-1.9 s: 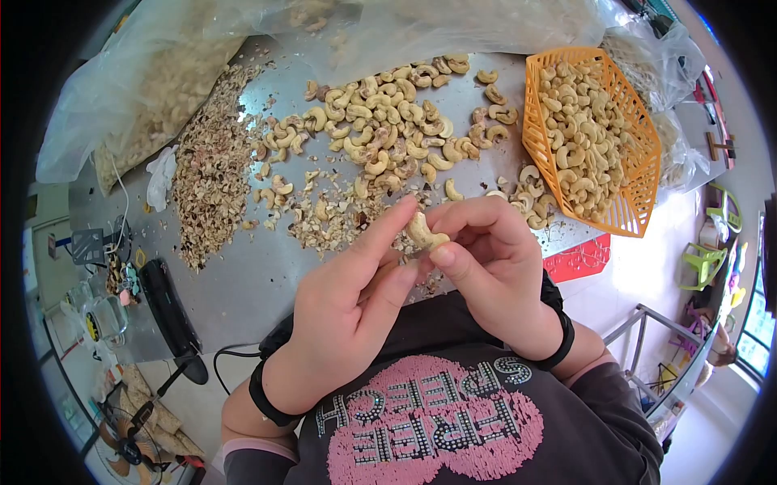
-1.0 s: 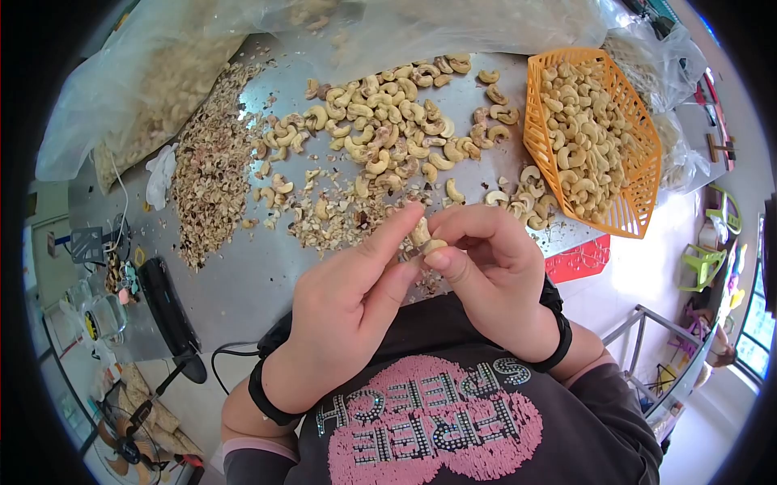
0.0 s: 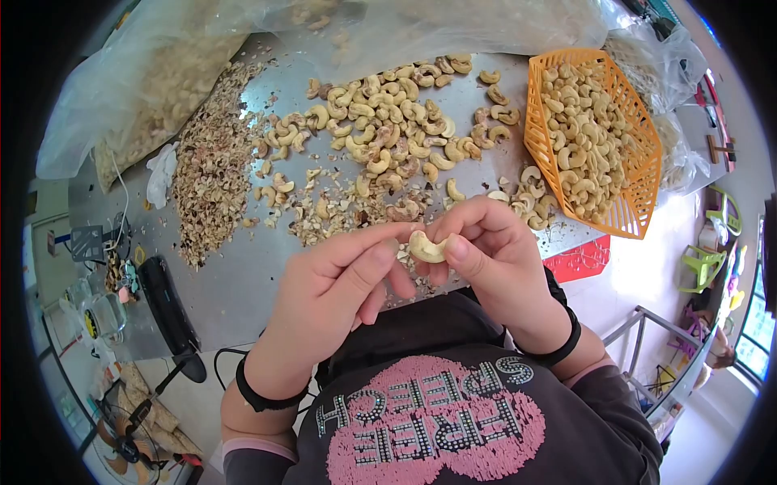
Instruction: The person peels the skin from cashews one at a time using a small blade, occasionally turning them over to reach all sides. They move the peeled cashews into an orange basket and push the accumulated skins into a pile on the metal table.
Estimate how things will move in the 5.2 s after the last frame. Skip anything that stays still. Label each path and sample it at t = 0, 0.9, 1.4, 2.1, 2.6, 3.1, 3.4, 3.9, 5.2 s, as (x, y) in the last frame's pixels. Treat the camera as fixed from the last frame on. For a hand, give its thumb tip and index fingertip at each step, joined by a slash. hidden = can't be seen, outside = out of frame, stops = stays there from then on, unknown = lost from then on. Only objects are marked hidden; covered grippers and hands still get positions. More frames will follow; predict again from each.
small wooden-handled blade: hidden hidden (301, 288) hidden hidden (296, 212) (347, 242) (362, 264) (373, 261)
cashew: (426, 249) (493, 198) hidden hidden hidden hidden hidden hidden hidden
cashew: (319, 116) (319, 116) (319, 116) (319, 116) (310, 117) (352, 204) (406, 245) (419, 263) (418, 265)
left hand: (384, 250)/(409, 225) (379, 249)/(410, 240) (306, 208)/(335, 189) (286, 128)/(280, 105) (313, 126)/(308, 107) (344, 211)/(336, 183) (401, 262)/(387, 229) (410, 280)/(414, 250) (391, 274)/(404, 230)
right hand: (453, 244)/(442, 237) (518, 197)/(503, 189) (621, 164)/(619, 154) (586, 185)/(581, 178) (561, 195)/(563, 182) (463, 244)/(467, 218) (428, 262)/(418, 230) (439, 266)/(440, 238) (440, 270)/(441, 255)

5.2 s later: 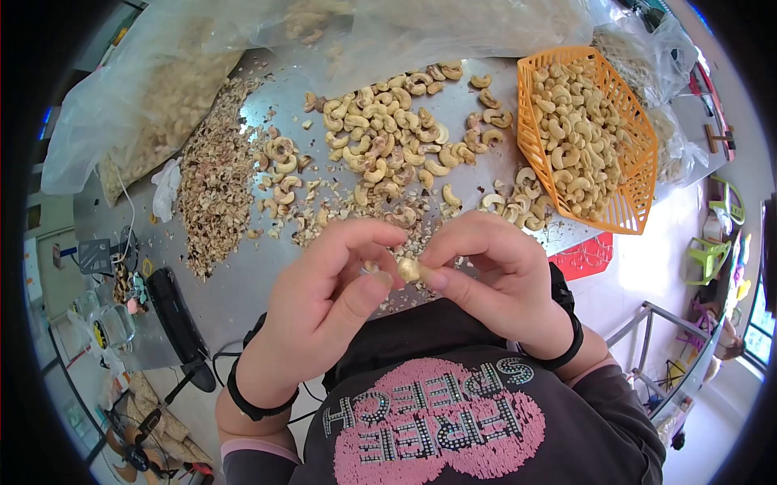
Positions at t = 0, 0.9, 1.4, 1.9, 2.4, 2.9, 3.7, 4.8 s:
small wooden-handled blade: (368, 267) (332, 188) (318, 156) (376, 108) (367, 116) (343, 151) hidden hidden
cashew: hidden hidden hidden hidden (385, 112) (396, 152) (451, 247) (611, 138)
left hand: (385, 278)/(396, 237) (350, 247)/(373, 212) (335, 163)/(341, 140) (377, 125)/(369, 102) (378, 127)/(368, 105) (372, 150)/(383, 160) (409, 250)/(434, 225) (348, 214)/(379, 189)
right hand: (434, 274)/(433, 259) (557, 169)/(570, 156) (574, 181)/(590, 164) (525, 223)/(536, 207) (492, 231)/(501, 215) (482, 234)/(488, 207) (465, 256)/(465, 234) (625, 157)/(621, 132)

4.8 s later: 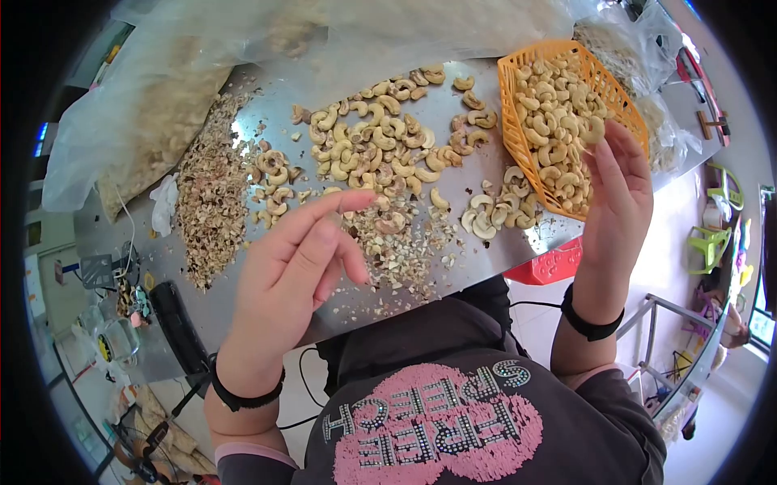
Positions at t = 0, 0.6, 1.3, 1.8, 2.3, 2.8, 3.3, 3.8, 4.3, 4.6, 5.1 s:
small wooden-handled blade: hidden hidden (350, 115) (386, 235) (377, 240) (343, 168) (324, 125) (315, 153) (372, 253) (370, 255) (365, 259)
cashew: hidden hidden (366, 115) (427, 218) (440, 230) hidden hidden hidden hidden hidden hidden
cashew: hidden hidden hidden hidden hidden hidden hidden hidden (411, 254) (431, 241) (429, 249)
left hand: (331, 222)/(361, 196) (382, 117)/(377, 95) (360, 128)/(348, 116) (409, 239)/(405, 212) (414, 257)/(415, 219) (356, 179)/(350, 157) (330, 146)/(318, 125) (332, 163)/(324, 148) (393, 267)/(395, 236) (396, 260)/(411, 216) (384, 257)/(414, 224)
right hand: (608, 148)/(604, 122) (537, 201)/(538, 179) (472, 235)/(470, 213) (439, 232)/(432, 208) (457, 242)/(450, 212) (616, 163)/(627, 142) (546, 195)/(553, 173) (491, 218)/(495, 193) (421, 265)/(415, 246) (442, 261)/(433, 233) (438, 276)/(437, 242)

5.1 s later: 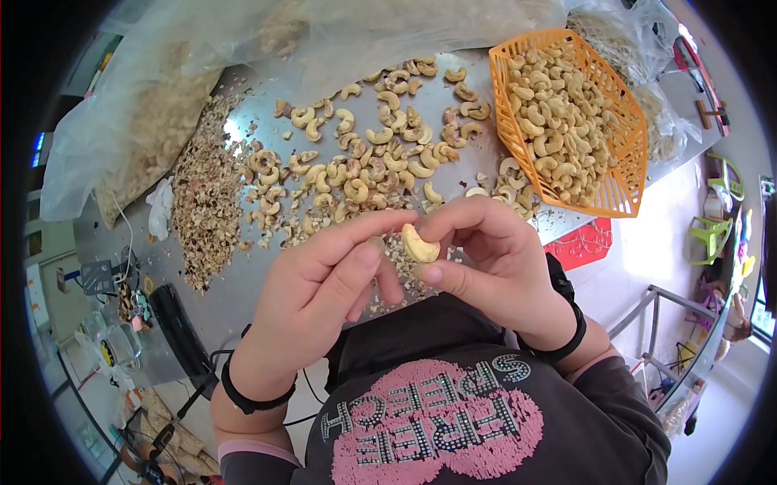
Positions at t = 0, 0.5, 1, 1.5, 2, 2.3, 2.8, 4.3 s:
small wooden-handled blade: (354, 257) (349, 262) (353, 260) (351, 261) (350, 262) (348, 253) hidden (293, 155)
left hand: (372, 254)/(403, 220) (392, 264)/(391, 238) (386, 274)/(393, 246) (377, 258)/(399, 239) (391, 261)/(394, 252) (380, 258)/(385, 244) (384, 260)/(406, 215) (307, 152)/(303, 141)
right hand: (429, 273)/(426, 237) (420, 276)/(419, 242) (428, 272)/(423, 233) (433, 267)/(431, 230) (425, 269)/(423, 237) (420, 266)/(415, 236) (427, 258)/(425, 222) (542, 178)/(546, 153)

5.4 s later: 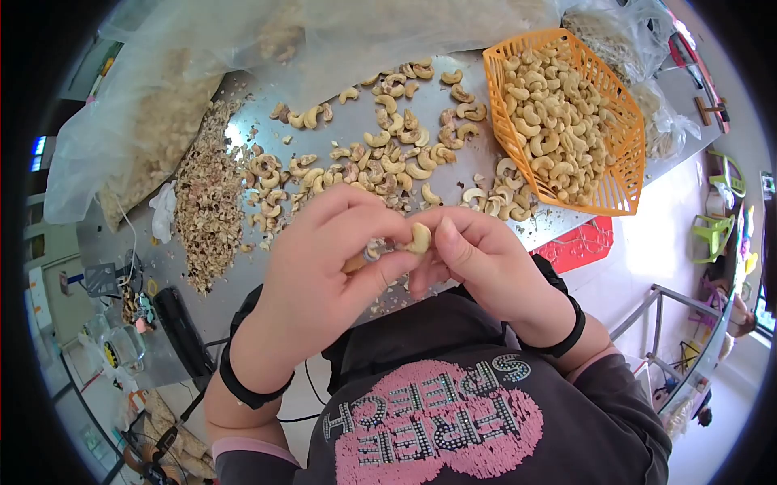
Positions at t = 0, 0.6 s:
left hand: (405, 258)/(399, 236) (373, 259)/(378, 202)
right hand: (439, 230)/(403, 235) (438, 257)/(406, 221)

